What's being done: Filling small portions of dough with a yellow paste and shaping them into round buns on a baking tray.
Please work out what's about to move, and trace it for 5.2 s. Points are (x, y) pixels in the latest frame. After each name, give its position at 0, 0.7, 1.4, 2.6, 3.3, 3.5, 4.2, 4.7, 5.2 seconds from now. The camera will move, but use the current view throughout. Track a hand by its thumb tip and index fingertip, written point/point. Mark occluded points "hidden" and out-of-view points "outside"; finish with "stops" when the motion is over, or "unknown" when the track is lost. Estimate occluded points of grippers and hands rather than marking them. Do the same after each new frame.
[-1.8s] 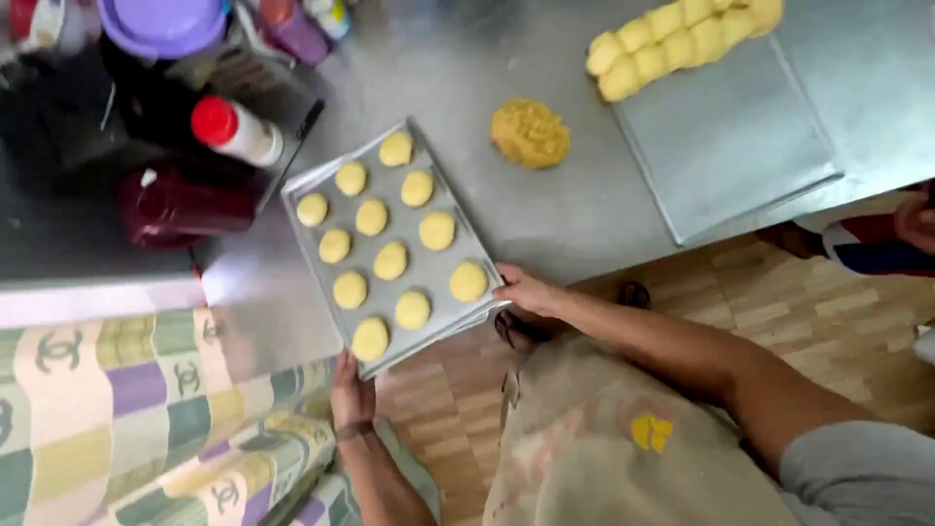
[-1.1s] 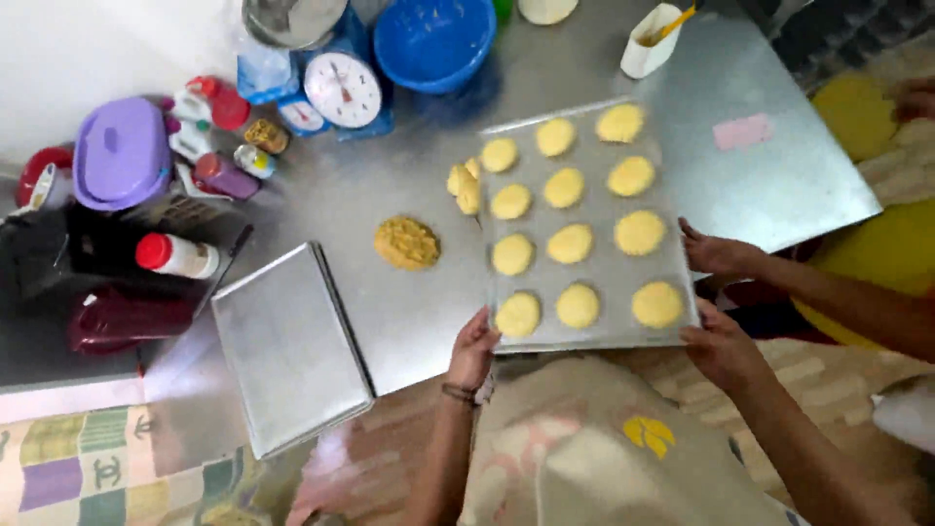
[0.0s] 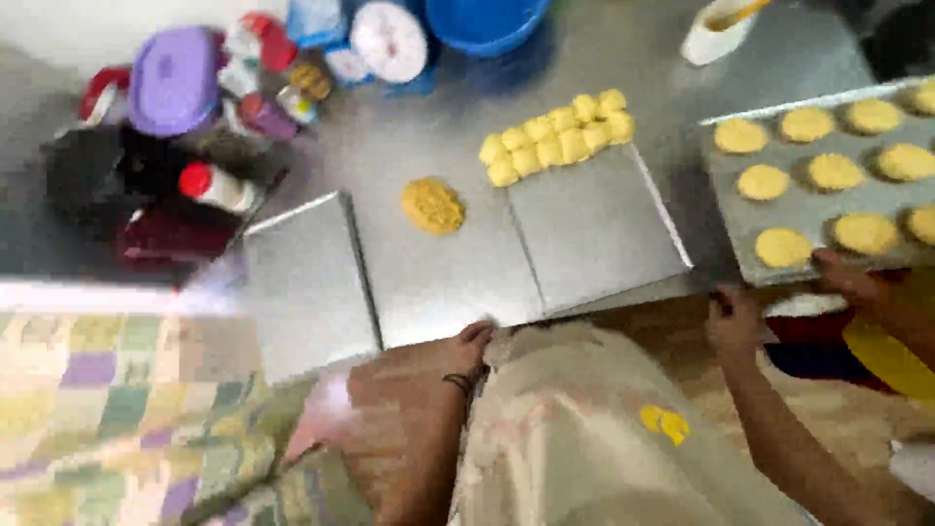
metal tray with dough portions: (592, 212) (600, 214) (570, 195) (321, 267) stops
pale yellow dough portion: (503, 172) (502, 166) (470, 227) (390, 291) (364, 307) (373, 313) (363, 333) (355, 353) (350, 339)
pale yellow dough portion: (492, 149) (491, 147) (441, 220) (384, 319) hidden hidden (369, 329) stops
pale yellow dough portion: (526, 162) (527, 156) (479, 193) (362, 300) (340, 311) stops
pale yellow dough portion: (516, 139) (516, 137) (444, 186) (363, 326) (343, 336) stops
left hand: (489, 333)/(487, 324) (560, 291)/(567, 301) (316, 243)/(360, 231) (357, 349)/(362, 348) (338, 301)/(351, 287) (348, 305)/(356, 295) (359, 326)/(371, 320) (350, 350)/(353, 338) (342, 341)/(342, 326)
right hand: (716, 298)/(721, 285) (629, 269)/(618, 251) (659, 234)/(659, 258) (367, 285)/(380, 272) (347, 311)/(347, 285) (404, 221)/(403, 210) (399, 212)/(410, 186) (424, 184)/(423, 184) (421, 175)/(419, 166)

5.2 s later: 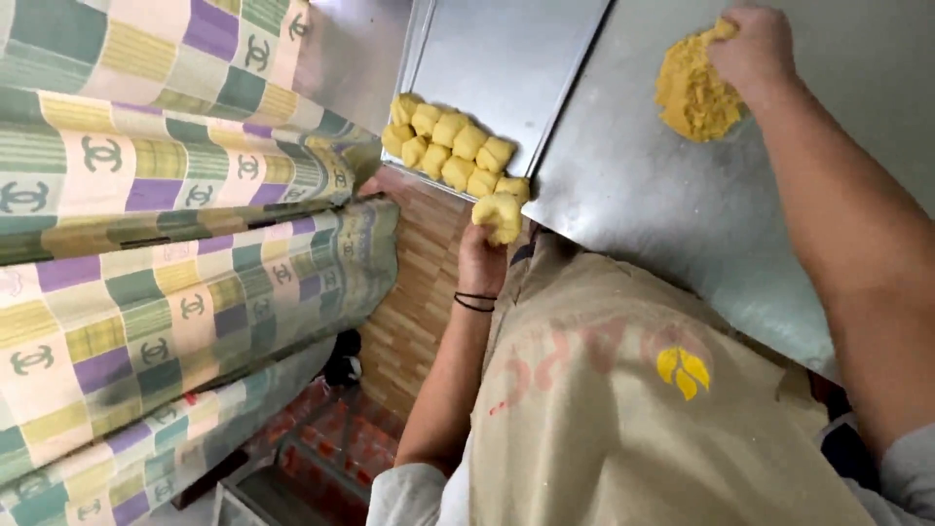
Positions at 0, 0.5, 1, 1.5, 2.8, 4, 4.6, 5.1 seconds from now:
pale yellow dough portion: (497, 218) (576, 155) (563, 182) (590, 210) (601, 211) (679, 264) (692, 244) (675, 254)
pinch of yellow paste: (722, 31) (603, 149) (559, 193) (580, 223) hidden hidden hidden hidden
left hand: (492, 224)/(498, 201) (575, 162)/(578, 142) (561, 175)/(573, 162) (586, 212)/(599, 181) (583, 215)/(603, 196) (696, 272)/(688, 186) (572, 250)/(567, 219) (474, 206)/(472, 183)
right hand: (713, 40)/(721, 19) (612, 162)/(613, 134) (546, 203)/(552, 190) (607, 210)/(612, 195) (600, 216)/(612, 214) (695, 294)/(694, 276) (726, 215)/(724, 214) (681, 257)/(700, 259)

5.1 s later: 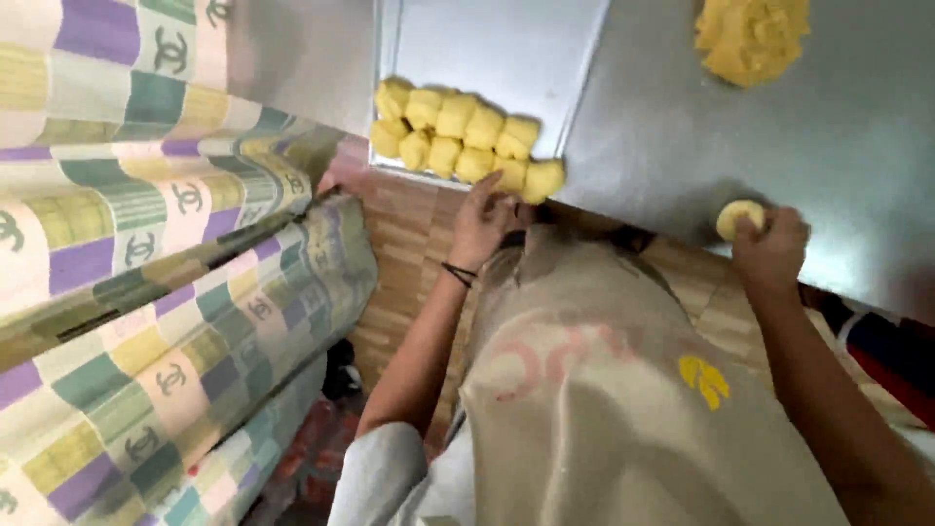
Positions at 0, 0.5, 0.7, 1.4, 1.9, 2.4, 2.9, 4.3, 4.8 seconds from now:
pale yellow dough portion: (741, 221) (695, 134) (674, 94) outside stops
pale yellow dough portion: (542, 180) (542, 180) (542, 180) (552, 193) (565, 232) (562, 216) (599, 141) (724, 193) (819, 221)
left hand: (510, 207)/(502, 181) (485, 201)/(480, 174) (461, 213)/(460, 189) (553, 175)/(558, 161) (575, 221)/(571, 205) (583, 210)/(570, 195) (599, 124)/(599, 116) (726, 220)/(739, 153) (832, 213)/(839, 180)
right hand: (743, 222)/(763, 220) outside/(605, 0) (566, 141)/(571, 129) (681, 109)/(687, 74) outside (766, 19)/(775, 7) (743, 108)/(741, 88) (740, 222)/(757, 208) (824, 219)/(862, 198)

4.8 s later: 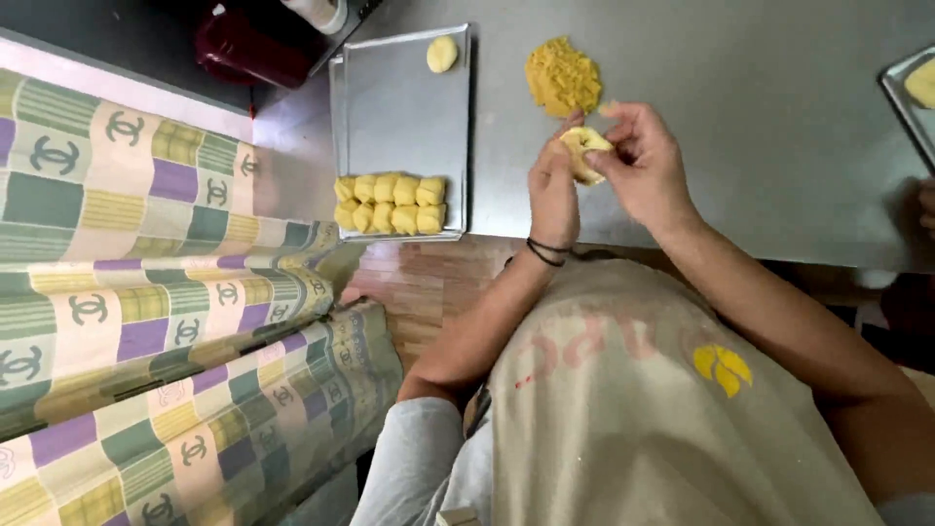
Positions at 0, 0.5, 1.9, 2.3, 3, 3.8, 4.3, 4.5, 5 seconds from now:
pale yellow dough portion: (586, 153) (604, 149) (618, 209) (395, 63) stops
pale yellow dough portion: (430, 191) (430, 191) (430, 191) (430, 191) (430, 191) (444, 188) (503, 164) (471, 181) (459, 220)
left hand: (577, 141)/(578, 121) (597, 172)/(617, 124) (530, 223)/(514, 198) (482, 265)/(477, 241) (393, 260)/(388, 240) (419, 172)/(441, 160) (494, 157)/(496, 151) (472, 177)/(467, 163) (448, 205)/(452, 193)
right hand: (589, 151)/(600, 128) (604, 161)/(615, 149) (619, 188)/(623, 190) (623, 167)/(624, 160) (422, 100)/(411, 86) (446, 187)/(443, 156) (512, 143)/(516, 112) (576, 83)/(591, 62) (565, 102)/(579, 75)

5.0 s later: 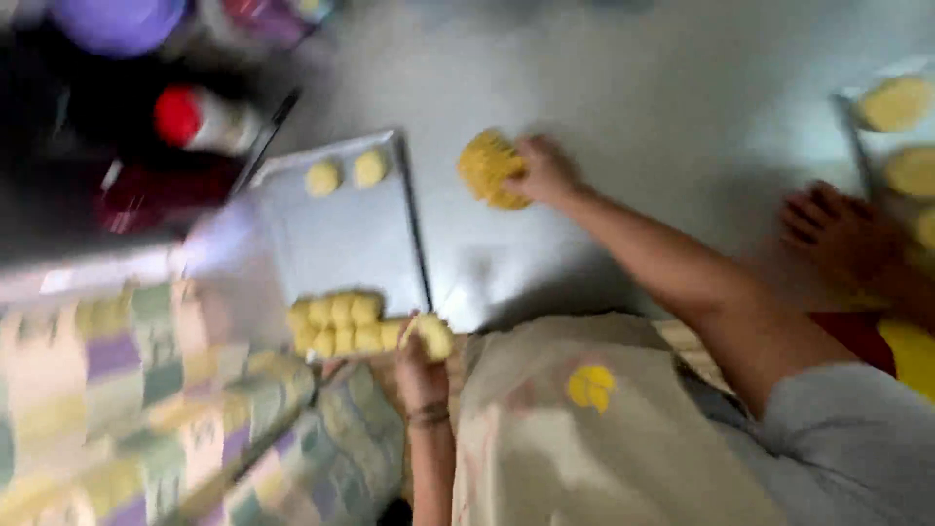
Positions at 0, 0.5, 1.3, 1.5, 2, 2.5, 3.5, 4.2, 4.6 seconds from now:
pale yellow dough portion: (428, 338) (449, 344) (441, 285) (458, 253) (443, 274) (444, 296) (539, 284) (490, 295) (499, 302)
pinch of yellow paste: hidden hidden (550, 174) (489, 232) (452, 274) (449, 299) hidden hidden hidden
left hand: (413, 332)/(414, 311) (446, 339)/(429, 311) (441, 276)/(435, 267) (442, 241)/(451, 233) (439, 263)/(443, 242) (460, 284)/(452, 253) (525, 282)/(537, 247) (479, 269)/(496, 253) (504, 300)/(473, 243)
right hand: (507, 183)/(515, 153) (506, 166)/(510, 162) (551, 185)/(543, 157) (494, 239)/(489, 206) (451, 299)/(436, 270) (457, 310)/(448, 294) (547, 286)/(539, 284) (493, 337)/(480, 309) (510, 299)/(507, 276)

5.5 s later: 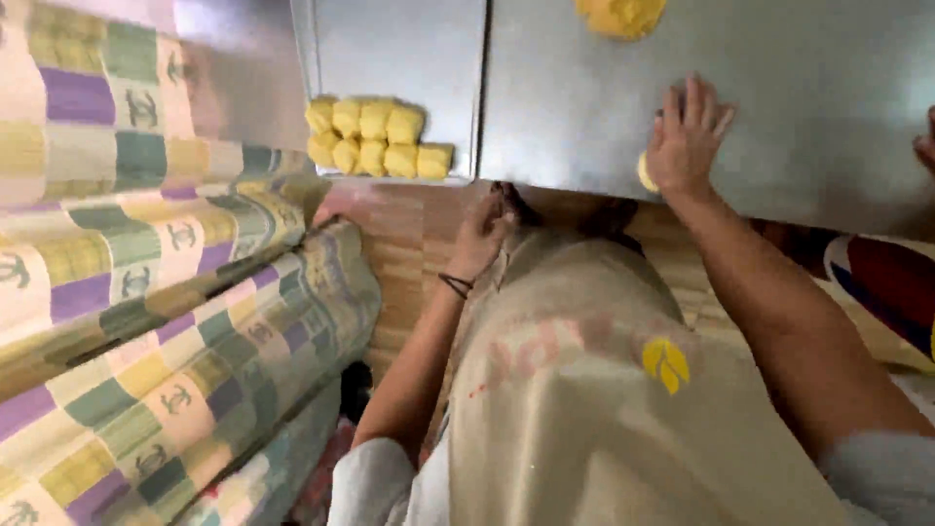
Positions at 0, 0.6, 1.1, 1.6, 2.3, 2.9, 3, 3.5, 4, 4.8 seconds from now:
pale yellow dough portion: (649, 171) (465, 72) (392, 10) outside stops
pale yellow dough portion: (434, 162) (434, 162) (434, 162) (437, 174) (527, 140) (540, 92) (543, 106) (485, 136) (492, 163) (501, 123)
left hand: (512, 225)/(504, 201) (409, 219)/(407, 198) (366, 242)/(362, 226) (390, 179)/(393, 157) (498, 103)/(488, 70) (556, 94)/(534, 70) (550, 100)/(547, 99) (490, 136)/(473, 104) (481, 138)/(491, 139) (481, 105)/(487, 100)
right hand: (671, 109)/(682, 85) (485, 80)/(488, 58) (428, 88)/(430, 76) (436, 185)/(448, 156) (523, 150)/(507, 110) (550, 110)/(538, 64) (556, 103)/(544, 66) outside outside (615, 30)/(605, 4)

